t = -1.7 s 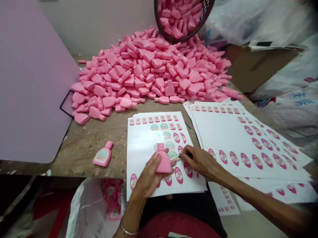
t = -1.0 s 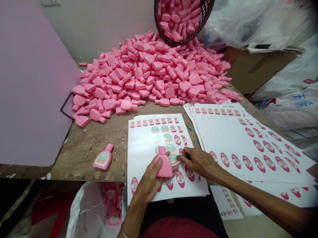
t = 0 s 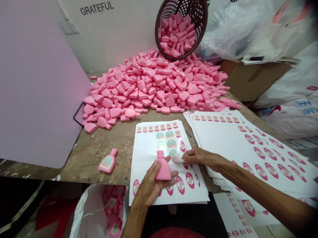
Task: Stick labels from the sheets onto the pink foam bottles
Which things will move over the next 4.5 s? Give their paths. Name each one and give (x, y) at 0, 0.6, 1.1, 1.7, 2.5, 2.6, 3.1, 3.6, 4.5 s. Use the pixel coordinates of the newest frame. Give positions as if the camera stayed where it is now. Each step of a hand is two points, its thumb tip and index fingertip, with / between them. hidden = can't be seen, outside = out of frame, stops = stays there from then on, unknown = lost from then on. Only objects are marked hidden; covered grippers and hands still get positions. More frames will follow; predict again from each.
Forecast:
pink foam bottle: (162, 167) (162, 166) (162, 166) (160, 166) (166, 162) (162, 162) (155, 159) (160, 158) (158, 159)
pale green label: (176, 157) (176, 159) (177, 159) (186, 161) (184, 137) (180, 135) (166, 149) (162, 160) (159, 162)
small black tweezers: hidden hidden hidden hidden (185, 152) (178, 149) (180, 153) (176, 162) (173, 162)
left hand: (159, 162)/(167, 157) (159, 161)/(166, 157) (158, 161)/(166, 157) (157, 160)/(163, 154) (163, 156)/(167, 155) (160, 157)/(163, 155) (150, 155)/(158, 154) (152, 154)/(162, 150) (148, 153)/(162, 150)
right hand: (181, 159)/(190, 163) (182, 159)/(190, 165) (183, 159)/(191, 165) (189, 159)/(199, 165) (184, 143)/(181, 152) (178, 141)/(177, 150) (171, 155)/(170, 152) (171, 163)/(169, 158) (168, 163)/(167, 158)

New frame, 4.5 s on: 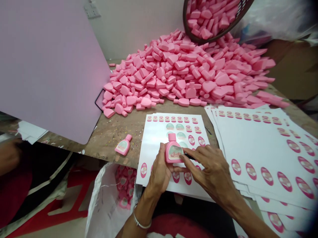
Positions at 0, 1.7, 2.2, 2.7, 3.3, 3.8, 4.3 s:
pink foam bottle: (174, 150) (177, 160) (124, 140) (116, 143) stops
pink foam bottle: (182, 102) (182, 102) (183, 100) (173, 133) (166, 158) (168, 157) (167, 153)
pale green label: (175, 153) (175, 161) (140, 150) (116, 143) stops
small black tweezers: (190, 156) (187, 144) (185, 141) (183, 139) (190, 154) (186, 154) (192, 155)
left hand: (163, 143)/(178, 142) (174, 152)/(179, 148) (130, 137)/(128, 135) (175, 134)/(175, 132) (172, 156)/(170, 153) (174, 155)/(172, 151) (172, 149)/(173, 147)
right hand: (184, 156)/(183, 151) (177, 143)/(177, 146) (182, 100)/(184, 97) (175, 142)/(178, 134) (189, 153)/(190, 154) (183, 154)/(184, 156) (185, 154)/(190, 155)

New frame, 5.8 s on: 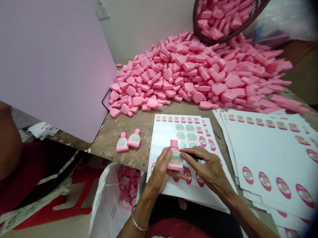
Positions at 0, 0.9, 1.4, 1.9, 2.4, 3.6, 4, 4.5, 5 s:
pink foam bottle: (175, 157) (162, 157) (143, 137) (140, 136) stops
pink foam bottle: hidden hidden hidden (163, 107) (171, 171) (176, 149) stops
pale green label: (175, 158) (162, 159) (143, 138) (140, 136) stops
small black tweezers: (192, 155) (196, 145) (199, 140) (166, 107) hidden (192, 144) stops
left hand: (173, 151)/(179, 148) (164, 154)/(166, 153) (139, 140)/(130, 133) (152, 150)/(151, 142) (176, 172)/(171, 153) (182, 145)/(178, 141) stops
right hand: (183, 154)/(180, 152) (185, 145)/(187, 140) (189, 139)/(189, 138) (162, 108)/(164, 103) unknown

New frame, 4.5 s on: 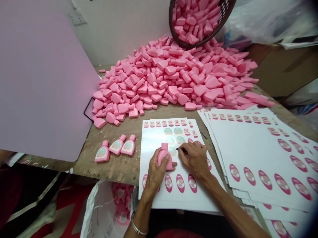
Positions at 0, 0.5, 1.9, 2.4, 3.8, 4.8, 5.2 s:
pink foam bottle: (165, 157) (165, 157) (162, 159) (161, 158) (126, 166) stops
pink foam bottle: (192, 106) (192, 106) (192, 106) (192, 106) (191, 106) (184, 210) (178, 160)
pale green label: (173, 151) (172, 151) (163, 162) (161, 161) (126, 167) stops
small black tweezers: (182, 150) (181, 149) (181, 156) (180, 157) (199, 107) (198, 186) (198, 146)
left hand: (169, 153)/(167, 149) (169, 153)/(167, 148) (150, 150)/(164, 147) (149, 150)/(163, 146) (123, 161)/(125, 158) (190, 204)/(192, 197) (184, 154)/(182, 156)
right hand: (181, 148)/(181, 151) (178, 149)/(180, 150) (170, 156)/(167, 153) (168, 156)/(166, 152) (196, 107)/(198, 103) (201, 204)/(190, 188) (194, 145)/(194, 147)

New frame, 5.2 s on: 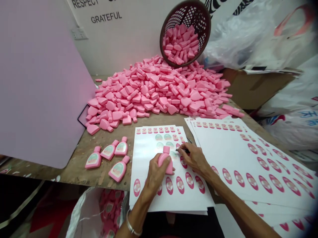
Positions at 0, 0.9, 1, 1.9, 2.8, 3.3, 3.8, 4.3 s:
pale green label: (174, 155) (174, 155) (174, 155) (173, 155) (166, 160) (164, 160) (163, 160) (169, 167)
small black tweezers: (184, 150) (183, 154) (183, 154) (181, 153) (182, 158) (180, 158) (178, 158) (178, 154)
left hand: (170, 155)/(169, 158) (171, 153)/(171, 154) (172, 153)/(171, 154) (171, 152)/(171, 153) (154, 148)/(169, 151) (153, 148)/(168, 150) (158, 151)/(167, 151) (180, 178)/(175, 163)
right hand: (180, 149)/(181, 151) (180, 152)/(180, 155) (179, 152)/(180, 155) (178, 153)/(180, 153) (172, 156)/(169, 153) (170, 156)/(168, 153) (169, 157)/(167, 153) (166, 158)/(168, 144)

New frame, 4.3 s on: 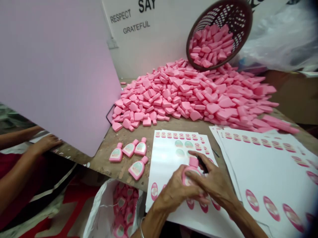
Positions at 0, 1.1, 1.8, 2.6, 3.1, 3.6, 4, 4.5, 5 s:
pink foam bottle: (192, 174) (141, 163) (137, 168) stops
pink foam bottle: hidden (194, 115) (176, 170) (176, 157) (176, 157) (176, 157) (176, 157) (175, 155) (177, 159)
pale green label: (191, 177) hidden (136, 168) stops
pale green label: (180, 153) (180, 153) (180, 153) (180, 153) (180, 153) (184, 154) (185, 155) (191, 152) (179, 160)
small black tweezers: (202, 164) hidden (206, 179) (192, 155) (194, 156) (194, 156) (195, 157) (205, 155) (197, 162)
left hand: (205, 191)/(198, 173) (146, 169)/(148, 162) (180, 167)/(180, 168) (180, 152)/(179, 153) (179, 152)/(179, 153) (180, 151)/(179, 152) (178, 151)/(179, 153) (171, 149)/(177, 151) (166, 149)/(180, 152)
right hand: (188, 166)/(190, 151) (194, 114)/(196, 115) (202, 180)/(203, 166) (191, 154)/(192, 155) (193, 154)/(193, 157) (190, 155)/(192, 157) (190, 156)/(193, 157) (196, 152)/(195, 150) (186, 158)/(183, 156)

